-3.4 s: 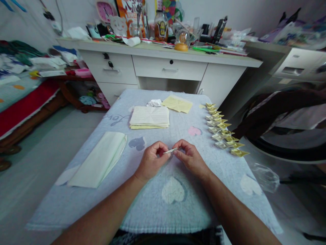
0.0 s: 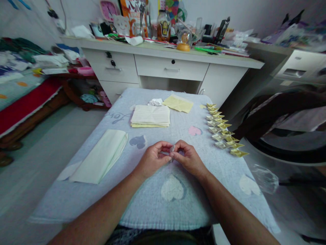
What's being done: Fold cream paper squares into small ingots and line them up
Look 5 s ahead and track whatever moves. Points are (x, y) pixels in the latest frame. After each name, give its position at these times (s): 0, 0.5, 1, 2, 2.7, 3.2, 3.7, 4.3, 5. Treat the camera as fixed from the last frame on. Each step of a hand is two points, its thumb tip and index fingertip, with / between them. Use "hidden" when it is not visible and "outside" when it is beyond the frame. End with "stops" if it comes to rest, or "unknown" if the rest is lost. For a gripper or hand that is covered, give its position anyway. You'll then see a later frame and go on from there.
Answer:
left hand: (173, 157)/(172, 147) (172, 157)/(172, 147) (171, 157)/(172, 147) (169, 150)/(171, 144) (170, 154)/(168, 142) (173, 154)/(170, 154) (172, 156)/(168, 158) (173, 156)/(171, 157) (167, 154)/(169, 153)
right hand: (170, 152)/(174, 155) (170, 152)/(175, 155) (170, 153)/(175, 156) (174, 152)/(170, 150) (170, 151)/(171, 152) (171, 151)/(173, 153) stops

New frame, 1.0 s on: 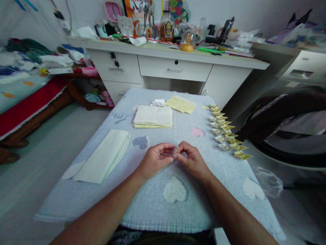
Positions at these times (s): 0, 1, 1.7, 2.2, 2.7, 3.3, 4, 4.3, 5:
small folded cream paper: (175, 152) (171, 152) (171, 151) (172, 151) (172, 155) (172, 155) (172, 157) (171, 155) (170, 159)
left hand: (174, 158)/(175, 148) (172, 151)/(174, 145) (173, 155)/(170, 143) (175, 155)/(172, 155) (175, 157)/(170, 159) (176, 157)/(174, 158) (169, 155)/(172, 154) (168, 157)/(171, 155) (168, 161)/(169, 156)
right hand: (173, 154)/(177, 157) (177, 153)/(173, 151) (173, 153)/(174, 153) (174, 152)/(176, 154) (174, 153)/(176, 157) (173, 152)/(176, 157) (174, 154)/(175, 155) (179, 160)/(174, 156) (173, 162)/(172, 158)

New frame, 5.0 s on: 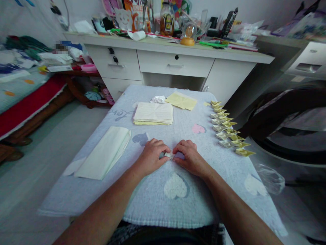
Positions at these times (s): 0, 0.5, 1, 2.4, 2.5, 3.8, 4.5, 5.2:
left hand: (168, 158)/(170, 153) (170, 157)/(170, 157) (169, 156)/(167, 160) (167, 155)/(167, 157) (167, 154)/(167, 157) (165, 154)/(165, 157) stops
right hand: (174, 159)/(173, 155) (172, 158)/(171, 155) (171, 157)/(169, 157) (172, 154)/(172, 156) (172, 154)/(172, 156) (173, 151)/(173, 154) stops

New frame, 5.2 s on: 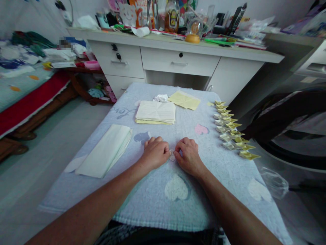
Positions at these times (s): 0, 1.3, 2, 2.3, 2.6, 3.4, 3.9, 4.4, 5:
small folded cream paper: (172, 155) (174, 152) (175, 152) (175, 153) (174, 149) (173, 147) (174, 147) (175, 147) (174, 150)
left hand: (170, 152)/(166, 155) (174, 151)/(172, 154) (171, 146)/(172, 154) (174, 151)/(170, 155) (171, 146)/(167, 151) (173, 148)/(171, 149) (172, 149)/(171, 150) (173, 148)/(172, 150) (175, 151)/(174, 147)

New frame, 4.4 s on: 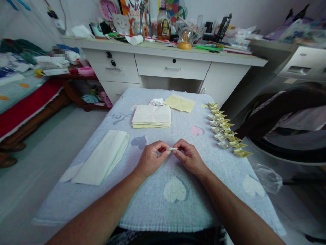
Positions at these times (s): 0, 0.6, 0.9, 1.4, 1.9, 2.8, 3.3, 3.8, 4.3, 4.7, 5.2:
right hand: (172, 150)/(174, 152) (171, 151)/(174, 156) (170, 154)/(172, 155) (174, 150)/(176, 156) (174, 151)/(176, 151) (176, 151)/(177, 155) (173, 153)/(175, 155) (174, 151)/(175, 157) (170, 156)/(173, 159) stops

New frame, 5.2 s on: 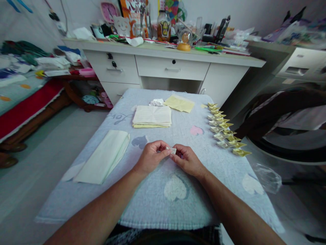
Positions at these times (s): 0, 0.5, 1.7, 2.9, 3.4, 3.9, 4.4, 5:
left hand: (172, 151)/(170, 151) (169, 147)/(170, 149) (163, 152)/(168, 153) (170, 159)/(170, 158) (169, 159)/(167, 160) (167, 156)/(167, 159) stops
right hand: (168, 155)/(172, 159) (170, 154)/(174, 156) (177, 153)/(172, 152) (174, 156)/(169, 156) (172, 157)/(169, 158) (174, 156)/(171, 157) (172, 157)/(169, 157) (174, 154)/(173, 156)

